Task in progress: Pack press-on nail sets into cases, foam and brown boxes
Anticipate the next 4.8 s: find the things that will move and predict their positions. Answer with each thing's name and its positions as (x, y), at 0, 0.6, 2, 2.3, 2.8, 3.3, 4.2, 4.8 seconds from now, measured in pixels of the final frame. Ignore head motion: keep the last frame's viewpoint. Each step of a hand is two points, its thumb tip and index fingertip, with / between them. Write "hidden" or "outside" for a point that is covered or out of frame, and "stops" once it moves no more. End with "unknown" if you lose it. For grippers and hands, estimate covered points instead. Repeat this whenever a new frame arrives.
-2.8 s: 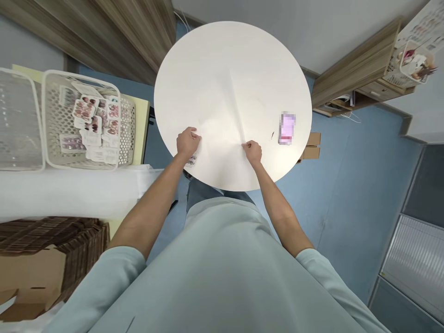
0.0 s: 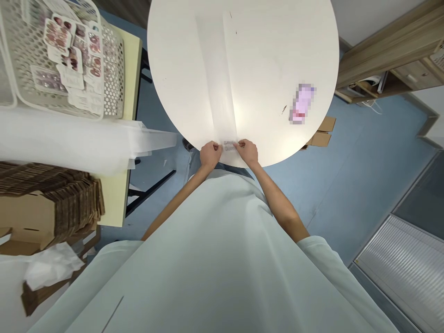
white foam sheet: (219, 88) (220, 87) (216, 86) (216, 85) (216, 81) (218, 90) (219, 95) (219, 98)
left hand: (220, 146)/(220, 148) (225, 149)/(233, 141) (220, 136)/(220, 137) (219, 132)/(217, 132) (223, 129)/(229, 119) (228, 140)/(227, 123) (218, 127)/(214, 128) (222, 135)/(223, 124)
right hand: (234, 143)/(237, 145) (233, 143)/(236, 145) (232, 132)/(232, 132) (231, 130)/(233, 130) (231, 128)/(225, 125) (233, 138)/(226, 123) (230, 125)/(233, 125) (229, 137)/(223, 123)

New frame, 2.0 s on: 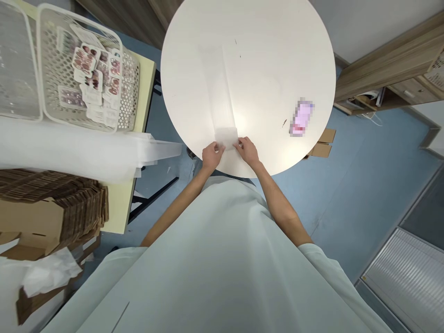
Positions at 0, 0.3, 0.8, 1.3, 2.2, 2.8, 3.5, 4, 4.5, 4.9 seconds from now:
white foam sheet: (221, 102) (221, 101) (221, 98) (222, 105) (224, 109) (223, 113) (224, 124) (224, 123) (223, 138) (221, 134)
left hand: (224, 147)/(223, 148) (223, 143)/(220, 143) (226, 141)/(232, 132) (231, 151)/(230, 135) (222, 139)/(218, 139) (226, 147)/(227, 136) (224, 146)/(220, 146) (227, 141)/(226, 128) (227, 162)/(225, 146) (220, 146)/(217, 150)
right hand: (235, 144)/(235, 143) (234, 141)/(236, 141) (234, 140)/(228, 137) (236, 149)/(229, 135) (233, 137)/(236, 137) (232, 148)/(226, 135) (231, 145)/(229, 137) (232, 140)/(225, 132) (228, 160)/(227, 148) (228, 144)/(230, 141)

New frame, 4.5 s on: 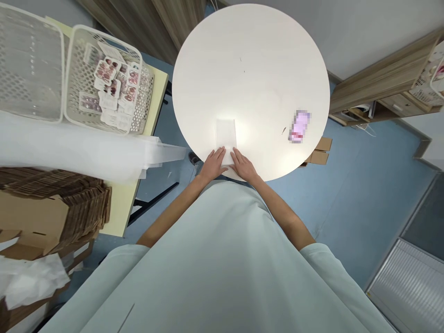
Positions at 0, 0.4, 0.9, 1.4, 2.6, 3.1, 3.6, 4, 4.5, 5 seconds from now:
white foam sheet: (226, 142) (225, 139) (225, 137) (226, 143) (226, 139) (204, 133) (196, 131) stops
brown cardboard mailer box: (30, 222) (30, 222) (30, 222) (30, 222) (30, 222) (30, 222) (30, 222) (30, 222) (30, 222) (25, 210)
left hand: (229, 166)/(228, 150) (224, 151)/(220, 154) (224, 142)/(224, 134) (219, 159)/(226, 146) (221, 141)/(216, 135) (199, 136)/(196, 130) (187, 134)/(186, 125) (149, 166)/(146, 153) (88, 209)/(80, 197) (67, 222)/(70, 215)
right hand: (230, 164)/(229, 153) (231, 148)/(233, 146) (230, 139)/(226, 135) (226, 157)/(225, 146) (230, 145)/(233, 145) (206, 140)/(210, 142) (203, 140)/(206, 143) (206, 150)/(205, 148) (168, 172)/(168, 167) (78, 218)/(85, 209)

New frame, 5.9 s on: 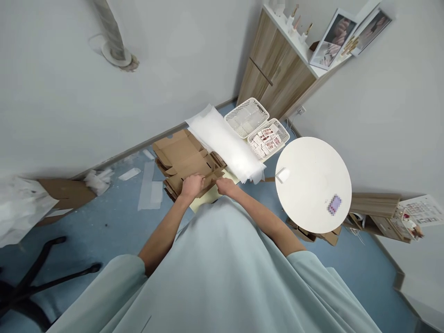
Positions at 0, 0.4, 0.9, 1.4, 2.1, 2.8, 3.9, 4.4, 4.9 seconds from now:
brown cardboard mailer box: (186, 162) (188, 158) (296, 154) (320, 181) (307, 193) stops
left hand: (203, 179)/(205, 182) (188, 166)/(193, 163) (277, 174)/(294, 171) (304, 193)/(306, 196) (289, 200)/(293, 198) (286, 194)/(288, 190) (289, 186)/(287, 183) (297, 195)/(294, 190) (291, 191)/(291, 192)
right hand: (221, 188)/(215, 185) (215, 185)/(214, 181) (323, 168)/(314, 178) (330, 203)/(324, 206) (316, 208)/(318, 208) (298, 204)/(311, 194) (294, 206)/(309, 194) stops

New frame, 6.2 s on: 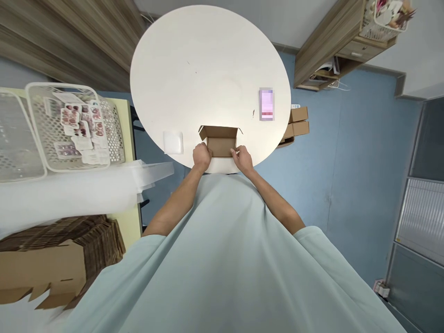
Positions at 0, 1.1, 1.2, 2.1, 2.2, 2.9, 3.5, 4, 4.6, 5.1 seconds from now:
white foam sheet: (173, 142) (173, 142) (173, 142) (173, 143) (175, 143) (210, 155) (221, 144) stops
left hand: (207, 151)/(208, 150) (208, 154)/(209, 153) (207, 153)/(209, 154) (178, 148)/(165, 147) (179, 148)/(166, 145) (204, 158)/(203, 153) (212, 143)/(212, 140) (215, 149)/(218, 143) (203, 138)/(196, 120) (206, 136)/(206, 123)
right hand: (233, 149)/(234, 152) (236, 149)/(236, 154) (236, 149)/(236, 154) (241, 151)/(242, 157) (239, 151)/(240, 157) (217, 159)/(214, 148) (227, 143)/(226, 148) (228, 144)/(227, 148) (233, 135)/(237, 125) (236, 135)/(232, 128)

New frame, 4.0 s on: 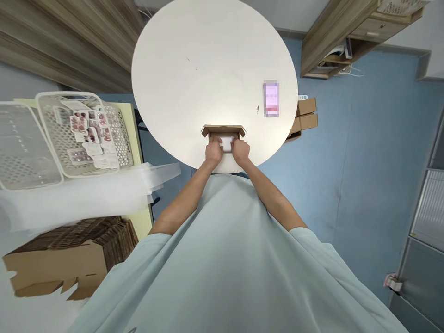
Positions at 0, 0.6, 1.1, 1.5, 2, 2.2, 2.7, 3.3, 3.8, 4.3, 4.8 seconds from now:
left hand: (220, 148)/(223, 143) (207, 138)/(200, 120) (210, 136)/(209, 123) (218, 153)/(211, 137) (215, 159)/(218, 151) (215, 160)/(218, 152) (215, 157)/(213, 147) (216, 155)/(212, 143) (213, 149)/(209, 140) (213, 144)/(212, 139) (214, 142)/(213, 138)
right hand: (233, 142)/(232, 147) (237, 133)/(241, 123) (241, 133)/(236, 126) (243, 150)/(243, 136) (245, 158)/(243, 154) (246, 158)/(243, 155) (243, 157)/(240, 156) (242, 152)/(239, 150) (242, 146)/(238, 145) (244, 142)/(242, 139) (244, 142)/(242, 137)

